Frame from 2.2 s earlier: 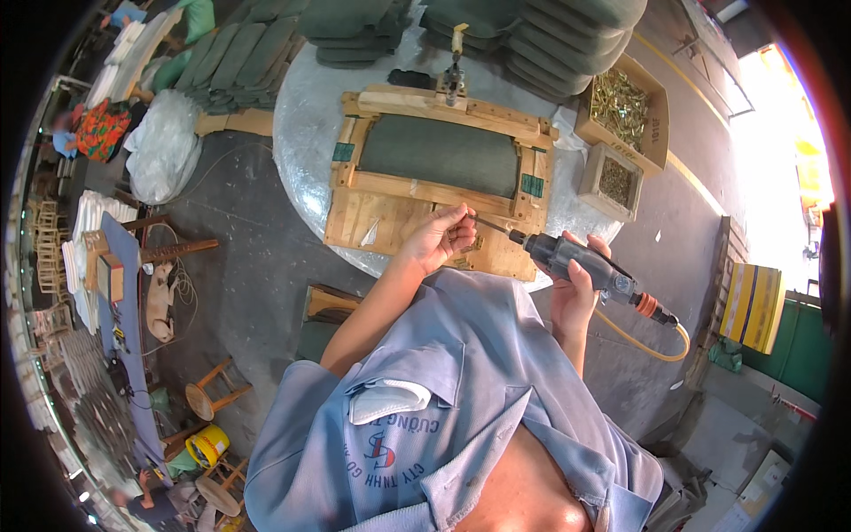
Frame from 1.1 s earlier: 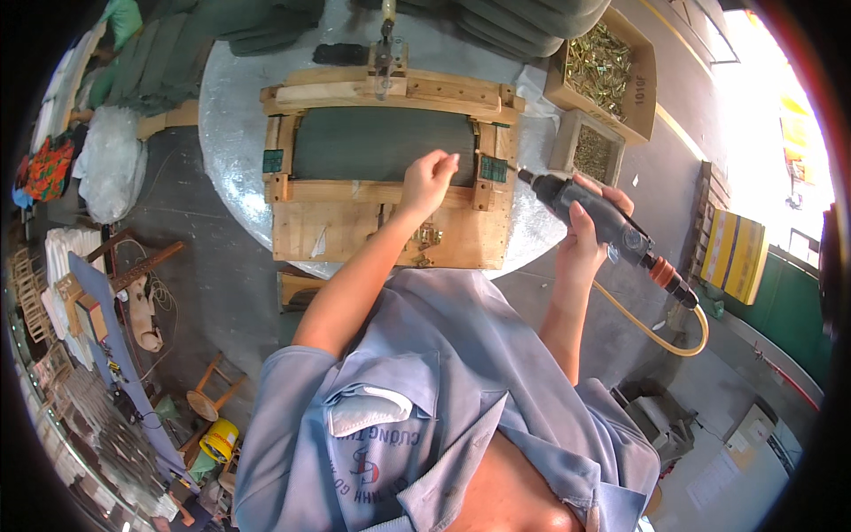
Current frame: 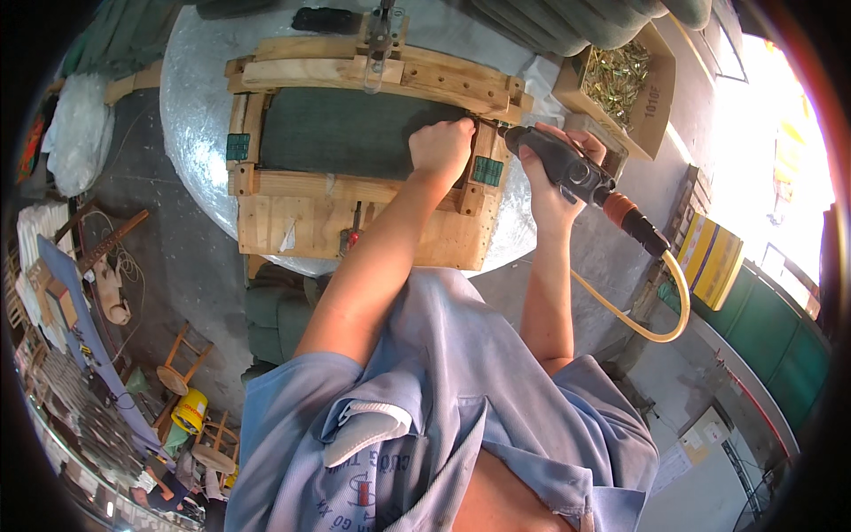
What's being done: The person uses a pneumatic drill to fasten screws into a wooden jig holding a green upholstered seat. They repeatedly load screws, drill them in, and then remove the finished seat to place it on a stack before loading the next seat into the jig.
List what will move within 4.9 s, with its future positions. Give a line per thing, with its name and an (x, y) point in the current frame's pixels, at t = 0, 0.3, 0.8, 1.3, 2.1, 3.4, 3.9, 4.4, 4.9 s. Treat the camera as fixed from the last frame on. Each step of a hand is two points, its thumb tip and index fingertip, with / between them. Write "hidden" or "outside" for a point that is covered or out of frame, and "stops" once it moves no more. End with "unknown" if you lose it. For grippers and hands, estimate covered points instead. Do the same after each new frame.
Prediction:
pneumatic drill with yellow hose: (569, 169) (569, 168) (574, 149) (550, 134) (544, 342) (557, 331) (566, 229) (567, 182) (551, 155)
small brass screw: hidden hidden hidden hidden (399, 205) (415, 199) (421, 160) (484, 128) hidden
left hand: (470, 132)/(465, 134) (471, 132)/(465, 135) (470, 130)/(460, 130) (467, 131)/(456, 131) (358, 164)/(420, 162) (410, 188)/(411, 200) (415, 155)/(424, 163) (416, 137)/(423, 149) (419, 140)/(424, 149)
right hand: (524, 148)/(574, 134) (521, 148)/(572, 135) (521, 128)/(570, 117) (500, 123)/(537, 106) (499, 327)/(557, 304) (517, 315)/(568, 293) (542, 216)/(570, 194) (527, 159)/(569, 149) (508, 138)/(541, 124)

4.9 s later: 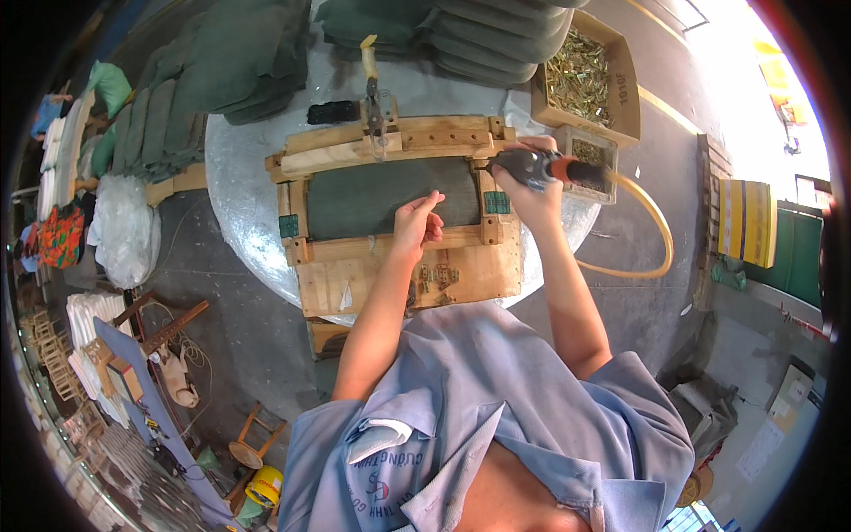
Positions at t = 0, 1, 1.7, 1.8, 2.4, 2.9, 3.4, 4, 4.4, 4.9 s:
pneumatic drill with yellow hose: (535, 168) (498, 295) (410, 295) (404, 294) (397, 285) (396, 282) (393, 285) (399, 292) (402, 293) (368, 290)
small brass screw: hidden hidden hidden hidden hidden hidden hidden (336, 241) (339, 234) (330, 214)
left hand: (435, 192)/(442, 199) (336, 222)/(390, 210) (315, 222)/(365, 221) (312, 221)/(358, 223) (309, 209)/(359, 217) (305, 209)/(351, 216) (306, 209)/(353, 217) (328, 238)/(337, 246) (332, 235)/(338, 238) (324, 214)/(330, 218)
right hand: (496, 167)/(518, 146) (448, 295)/(484, 255) (373, 295)/(398, 259) (367, 293)/(392, 256) (356, 282)/(385, 245) (357, 280)/(386, 244) (355, 280)/(384, 245) (363, 286)/(394, 251) (367, 286)/(399, 254) (337, 280)/(368, 253)

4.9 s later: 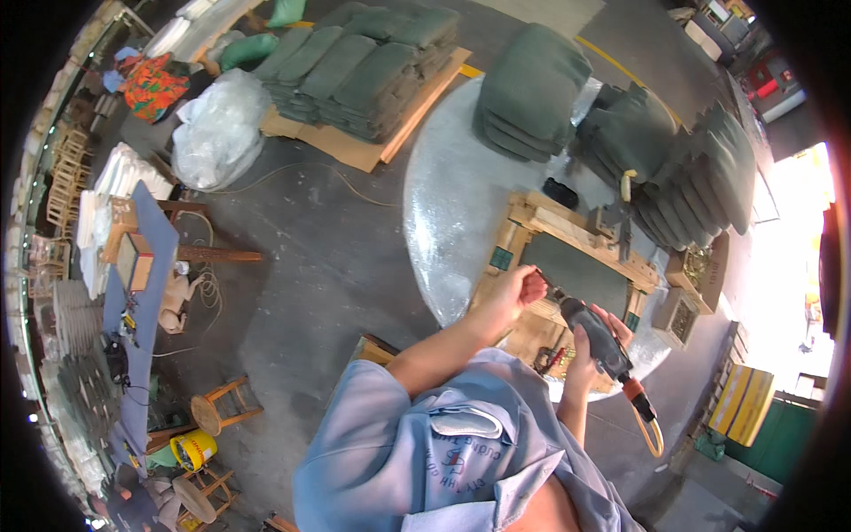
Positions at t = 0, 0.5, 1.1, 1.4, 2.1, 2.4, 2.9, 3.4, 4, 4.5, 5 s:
pneumatic drill with yellow hose: (600, 342) (605, 281) (587, 262) (585, 255) (588, 255) (590, 258) (586, 257) (591, 260) (584, 260) (585, 263) (606, 282)
left hand: (531, 265)/(536, 272) (521, 259)/(527, 243) (518, 259)/(522, 249) (519, 261)/(524, 246) (518, 263)/(525, 242) (518, 262)/(526, 243) (519, 262)/(525, 248) (519, 263)/(526, 247) (523, 261)/(527, 240) (522, 260)/(525, 246) (528, 243)/(522, 239)
right hand: (579, 326)/(610, 317) (579, 268)/(606, 259) (561, 248)/(586, 236) (560, 246)/(586, 232) (560, 244)/(586, 232) (560, 247)/(588, 234) (557, 245)/(584, 234) (561, 247)/(589, 235) (557, 247)/(583, 237) (559, 249)/(586, 238) (577, 265)/(608, 255)

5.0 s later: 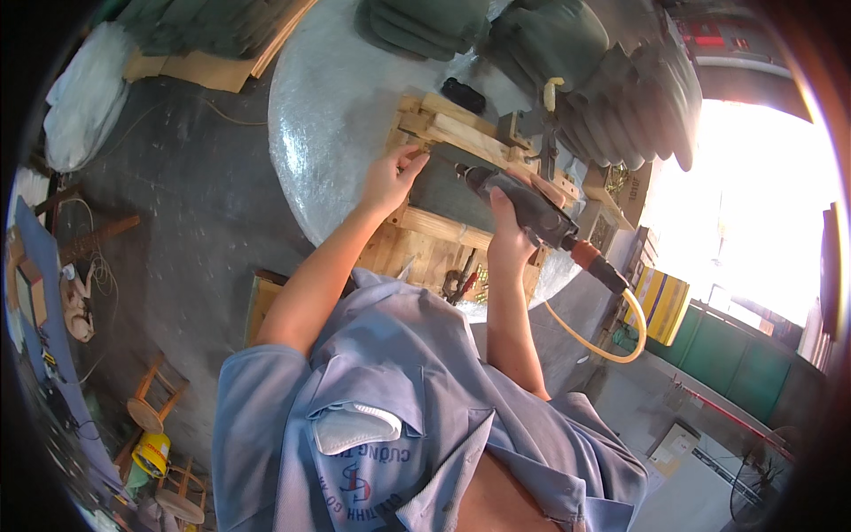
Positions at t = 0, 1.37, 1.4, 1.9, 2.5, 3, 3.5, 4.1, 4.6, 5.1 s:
pneumatic drill with yellow hose: (532, 213) (532, 240) (532, 240) (538, 247) (541, 248) (546, 238) (539, 210) (512, 175) (511, 180) (499, 167)
left hand: (426, 159)/(418, 153) (408, 158)/(396, 157) (408, 157)/(397, 157) (419, 162)/(419, 164) (420, 165)/(426, 167) (420, 165)/(423, 171) (423, 152)/(430, 163) (413, 176)/(420, 161) stops
right hand: (495, 192)/(535, 180) (501, 224)/(537, 208) (501, 224)/(536, 208) (509, 229)/(544, 216) (512, 230)/(544, 217) (514, 222)/(544, 208) (503, 195)/(539, 179) (475, 163)/(508, 150) (475, 166)/(509, 154) (458, 152)/(488, 140)

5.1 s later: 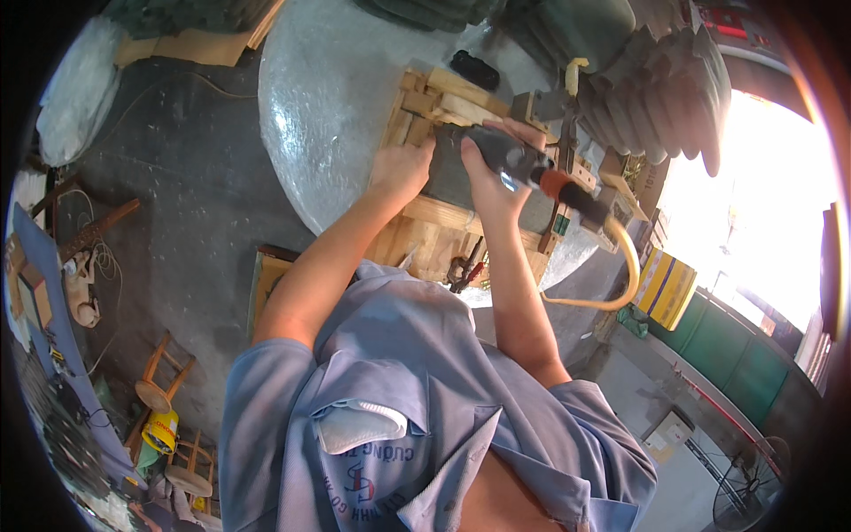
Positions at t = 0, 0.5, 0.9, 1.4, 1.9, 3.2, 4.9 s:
pneumatic drill with yellow hose: (513, 160) (533, 172) (537, 278) (556, 289) (558, 283) (533, 183) (526, 167)
left hand: (423, 156)/(429, 140) (350, 132)/(378, 123) (349, 130)/(397, 121) (393, 160)/(414, 173) (397, 156)/(413, 167) (274, 108)/(356, 74) (362, 146)/(370, 174)
right hand: (468, 140)/(503, 128) (488, 148)/(528, 132) (482, 246)/(533, 219) (512, 255)/(559, 228) (516, 253)/(565, 224) (486, 162)/(525, 149) (481, 155)/(519, 138)

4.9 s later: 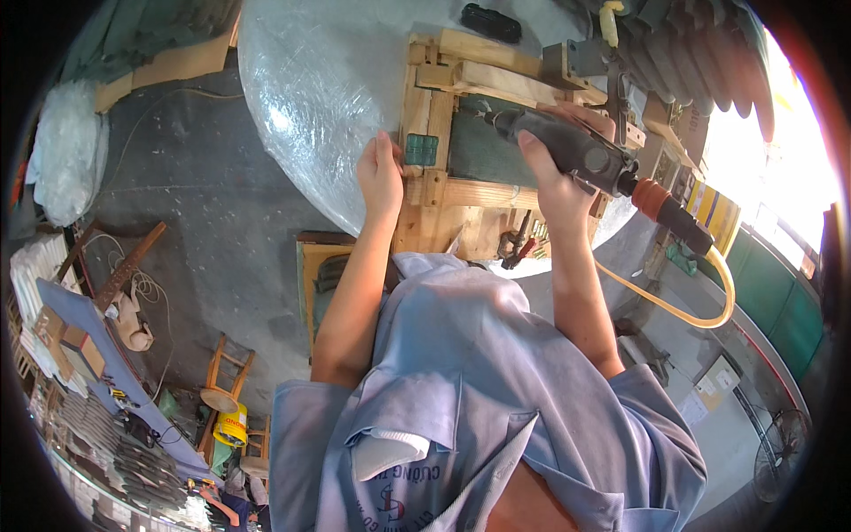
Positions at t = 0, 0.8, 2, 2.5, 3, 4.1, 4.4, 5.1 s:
pneumatic drill with yellow hose: (580, 153) (584, 136) (609, 183) (612, 191) stops
long wooden clamping bar: (528, 90) (528, 90) (528, 90) (528, 90) (528, 90) (549, 85) (548, 109) (317, 104)
yellow-handled toggle clamp: (614, 69) (614, 69) (614, 69) (614, 69) (607, 55) (590, 31) stops
red-handled toggle clamp: (519, 247) (519, 247) (519, 247) (519, 247) (519, 247) (499, 247) (505, 242) (498, 254)
left hand: (380, 132)/(397, 158) (412, 122)/(398, 120) (425, 118)/(380, 104) (427, 121)/(382, 109) (430, 122)/(386, 109) (512, 103)/(513, 52) (507, 128)/(494, 95) (329, 160)/(317, 169)
right hand: (523, 137)/(565, 111) (525, 130)/(558, 104) (617, 192)/(602, 179) (641, 143)/(634, 135) outside (492, 286)/(486, 290) (501, 268)/(498, 267) (513, 185)/(518, 179)

